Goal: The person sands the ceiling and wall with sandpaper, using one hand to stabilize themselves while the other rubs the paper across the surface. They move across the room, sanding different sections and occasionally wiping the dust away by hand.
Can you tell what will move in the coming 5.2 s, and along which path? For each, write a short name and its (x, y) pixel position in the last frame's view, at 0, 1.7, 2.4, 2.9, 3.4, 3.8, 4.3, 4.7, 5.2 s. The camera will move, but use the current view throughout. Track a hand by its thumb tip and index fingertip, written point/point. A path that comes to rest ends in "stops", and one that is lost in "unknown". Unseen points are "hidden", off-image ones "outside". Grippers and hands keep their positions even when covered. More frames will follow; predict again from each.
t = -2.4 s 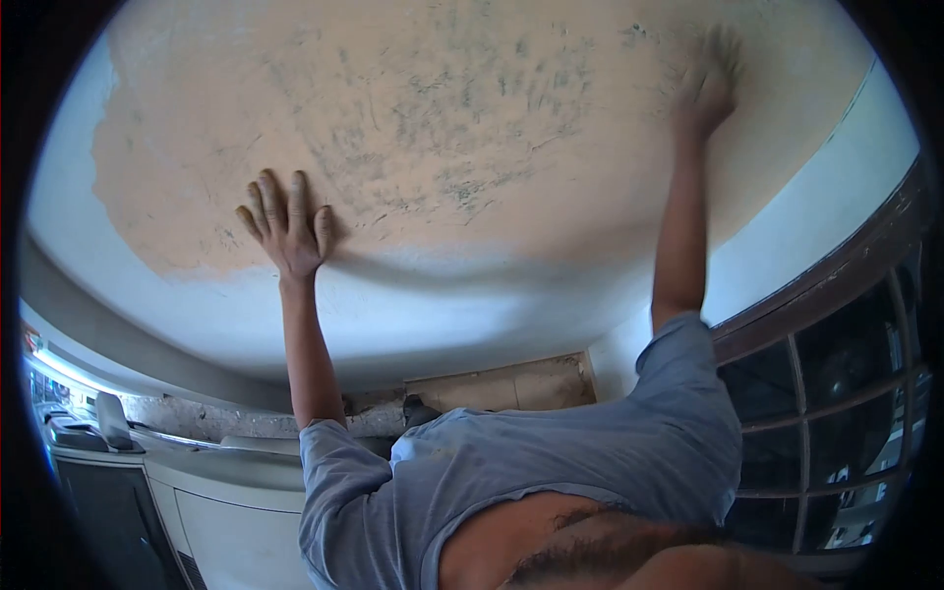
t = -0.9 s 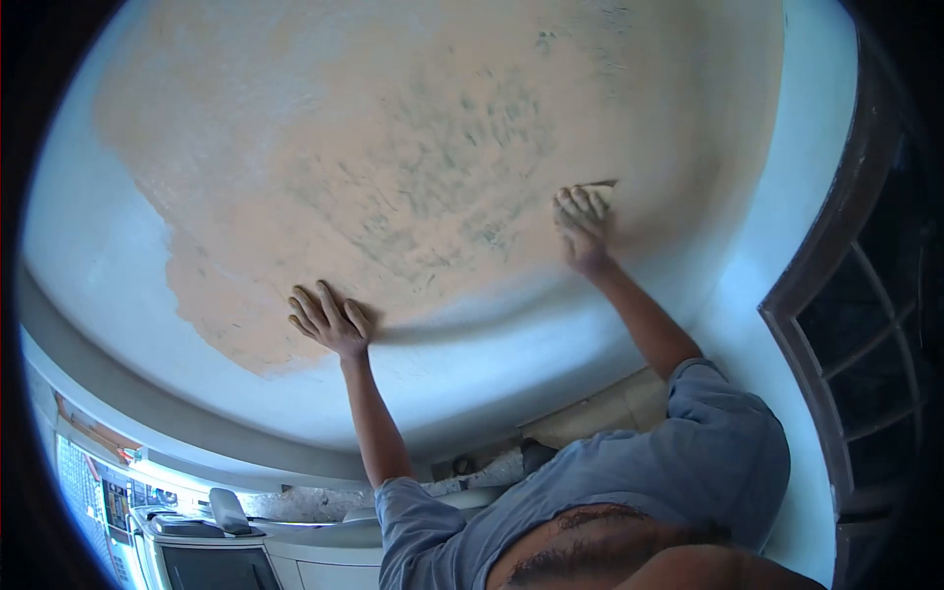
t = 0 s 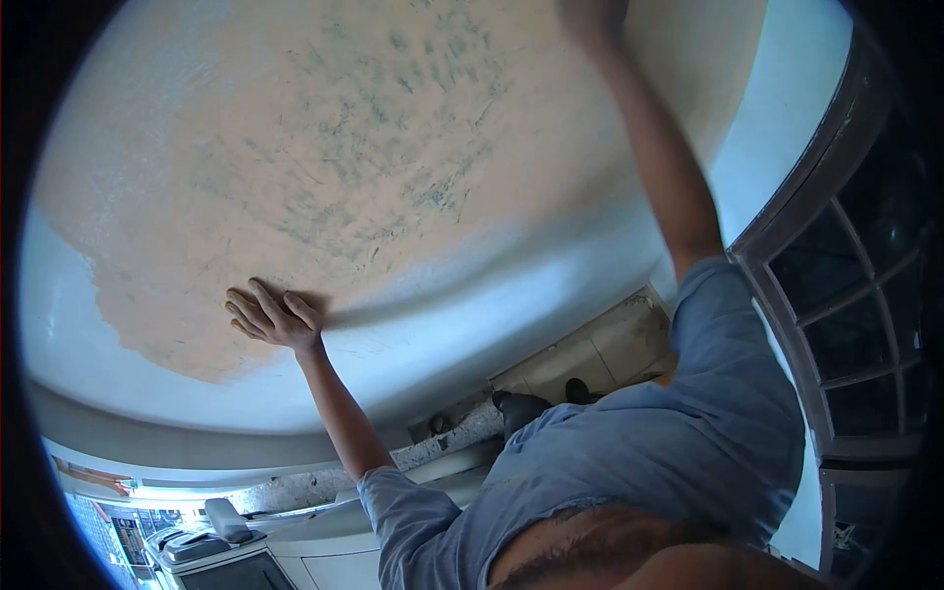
folded piece of sandpaper: hidden hidden (638, 110) (605, 25) (567, 55) (535, 84) (495, 122) (494, 171) (428, 76)
right hand: outside outside (607, 110)/(607, 84) (565, 52)/(558, 24) unknown

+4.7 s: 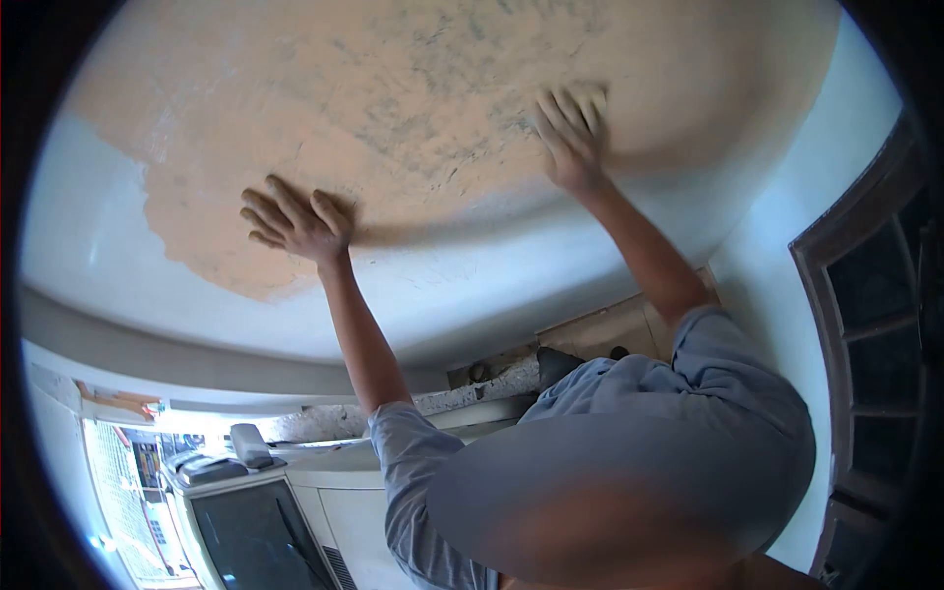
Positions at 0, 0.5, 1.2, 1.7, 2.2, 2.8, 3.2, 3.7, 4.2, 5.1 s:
folded piece of sandpaper: (584, 106) (526, 4) (488, 170) (395, 128) (342, 97) (406, 195) (341, 172) (408, 209) (370, 242) (228, 264)
left hand: (315, 191)/(268, 179) (316, 192)/(269, 179) (314, 192)/(269, 179) (316, 195)/(272, 179) (324, 201)/(281, 185) (415, 223)/(406, 203) (351, 180)/(314, 169) (395, 220)/(379, 204) (359, 250)/(350, 234) (246, 276)/(231, 268)
right hand: (538, 110)/(524, 88) (477, 51)/(451, 33) (449, 182)/(428, 176) (365, 173)/(338, 161) (329, 152)/(289, 142) (552, 152)/(532, 138) (639, 51)/(632, 19) (631, 53)/(626, 17) (635, 60)/(626, 20) (622, 59)/(625, 16)

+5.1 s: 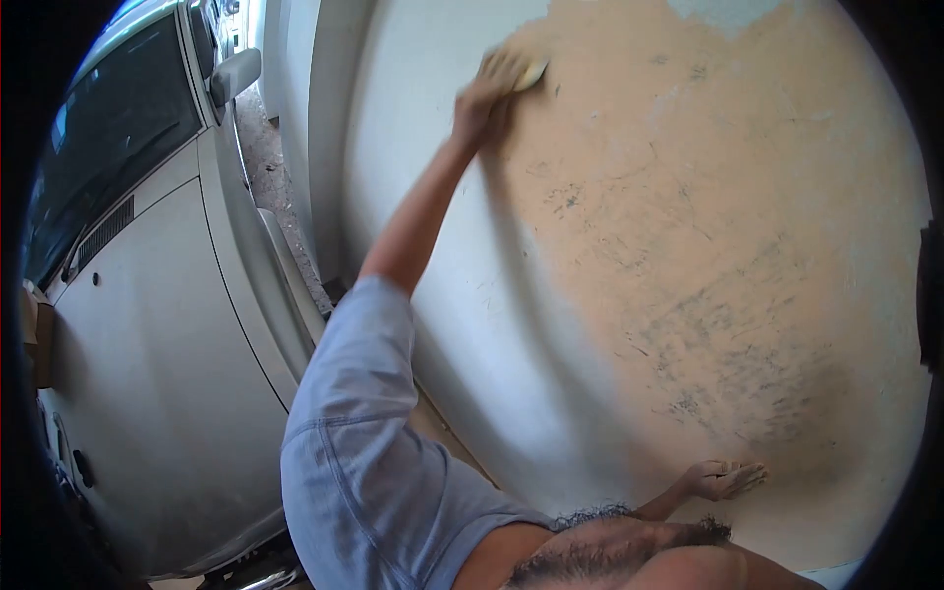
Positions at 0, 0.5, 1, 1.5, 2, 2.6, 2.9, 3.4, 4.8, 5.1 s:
folded piece of sandpaper: (525, 71) (661, 40) (732, 89) (793, 149) (810, 220) (682, 328) (630, 362) (624, 343) hidden (483, 143)
left hand: (507, 94)/(519, 76) (623, 77)/(645, 49) (699, 81)/(723, 61) (726, 170)/(754, 149) (757, 242)/(788, 217) (776, 221)/(809, 203) (627, 351)/(640, 343) (624, 327)/(646, 314) (561, 34)/(568, 19) (481, 138)/(487, 121)

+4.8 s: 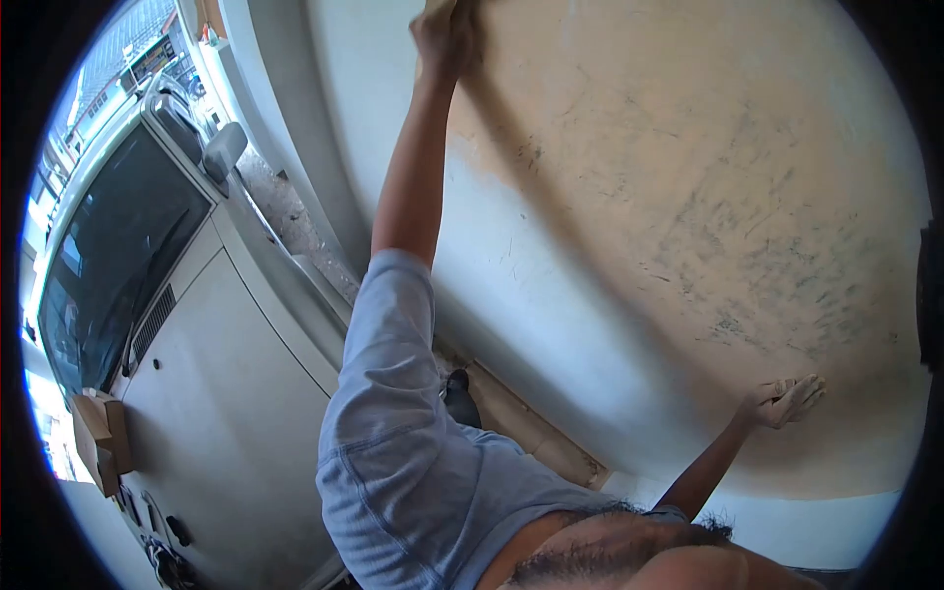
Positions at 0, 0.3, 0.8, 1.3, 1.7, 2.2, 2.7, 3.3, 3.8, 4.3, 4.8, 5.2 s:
folded piece of sandpaper: hidden (446, 132) (525, 178) (545, 99) outside (581, 101) (552, 200) (553, 193) (539, 183) (463, 138) (493, 11) outside
left hand: (459, 10)/outside (442, 128)/(442, 111) (513, 169)/(521, 151) (533, 119)/(544, 92) (554, 19)/outside (569, 114)/(572, 78) (547, 199)/(554, 176) (543, 186)/(550, 167) (540, 167)/(539, 148) (458, 129)/(463, 110) (473, 41)/(475, 11) (505, 15)/outside
right hand: (796, 381)/(817, 371) (793, 385)/(816, 374) (793, 386)/(818, 373) (790, 385)/(814, 373) (807, 370)/(833, 358) (796, 307)/(824, 301) (793, 307)/(821, 303) (794, 308)/(819, 300) (793, 313)/(817, 305) stops

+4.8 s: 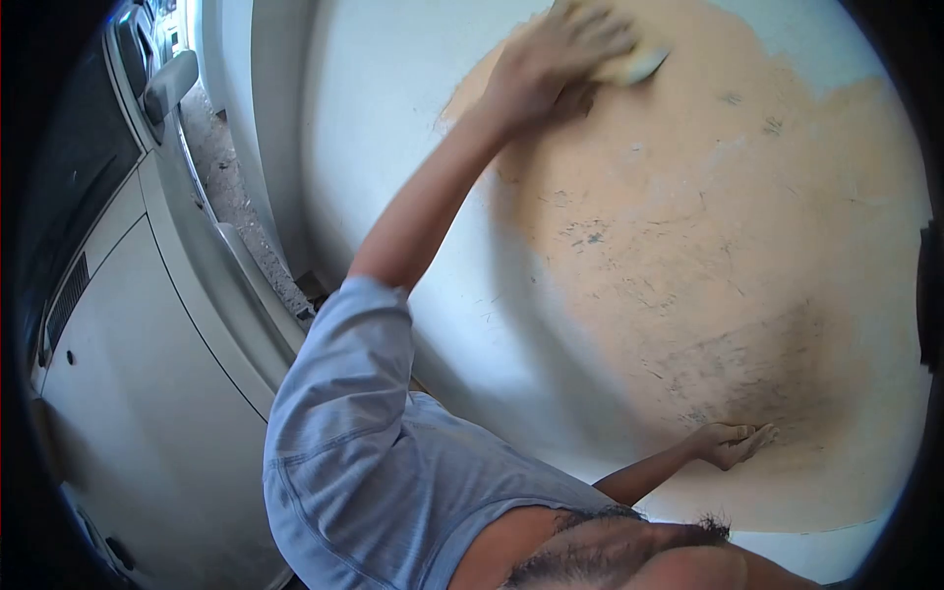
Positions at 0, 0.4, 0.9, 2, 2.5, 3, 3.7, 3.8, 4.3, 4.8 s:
folded piece of sandpaper: (631, 62) (702, 83) (597, 309) (697, 423) (698, 445) (692, 445) (689, 432) (691, 435) (688, 439) (687, 442)
left hand: (580, 79)/(613, 50) (665, 93)/(701, 62) (582, 310)/(599, 296) (605, 393)/(624, 386) (717, 338)/(743, 316) (804, 169)/(809, 90) (541, 188)/(623, 172) (532, 196)/(612, 175) (642, 328)/(654, 272) (725, 332)/(767, 299)
right hand: (756, 429)/(773, 424) (754, 428)/(773, 425) (752, 427)/(769, 424) (709, 439)/(718, 421) (713, 463)/(715, 455) (703, 461)/(710, 452) (701, 451)/(712, 438) (701, 451)/(711, 439) (698, 456)/(707, 444) (696, 459)/(706, 450)

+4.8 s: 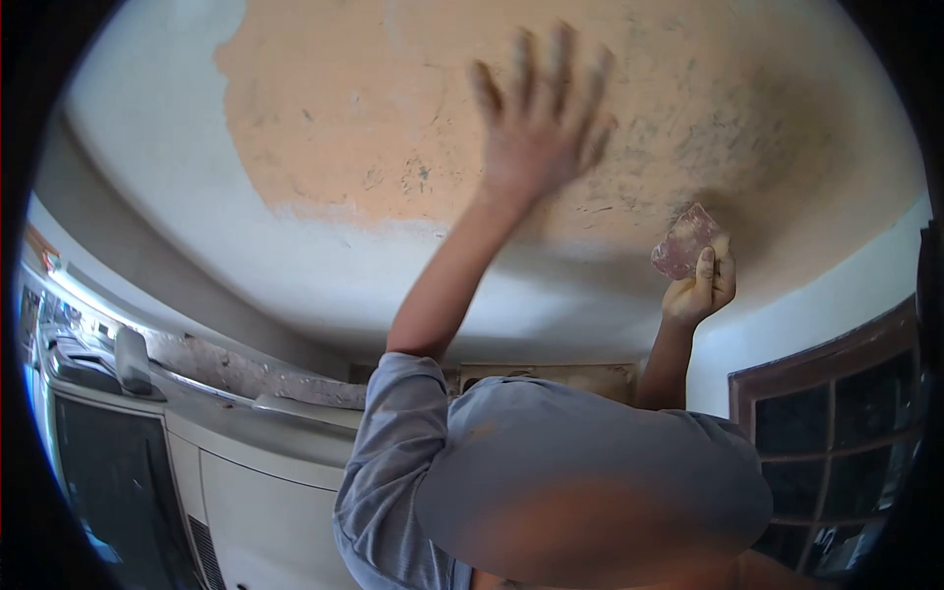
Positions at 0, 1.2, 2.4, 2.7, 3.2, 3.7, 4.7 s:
folded piece of sandpaper: (687, 243) hidden hidden (482, 214) (484, 196) (469, 125) hidden
left hand: (604, 125)/(599, 61) (399, 155)/(342, 122) (361, 189)/(332, 152) (353, 191)/(340, 155) (353, 193)/(339, 156) (353, 191)/(317, 154) (346, 191)/(321, 156)
right hand: (710, 252)/(712, 235) (676, 56)/(688, 19) outside (446, 214)/(428, 197) (437, 191)/(426, 169) (428, 148)/(405, 121) (427, 43)/(405, 17)

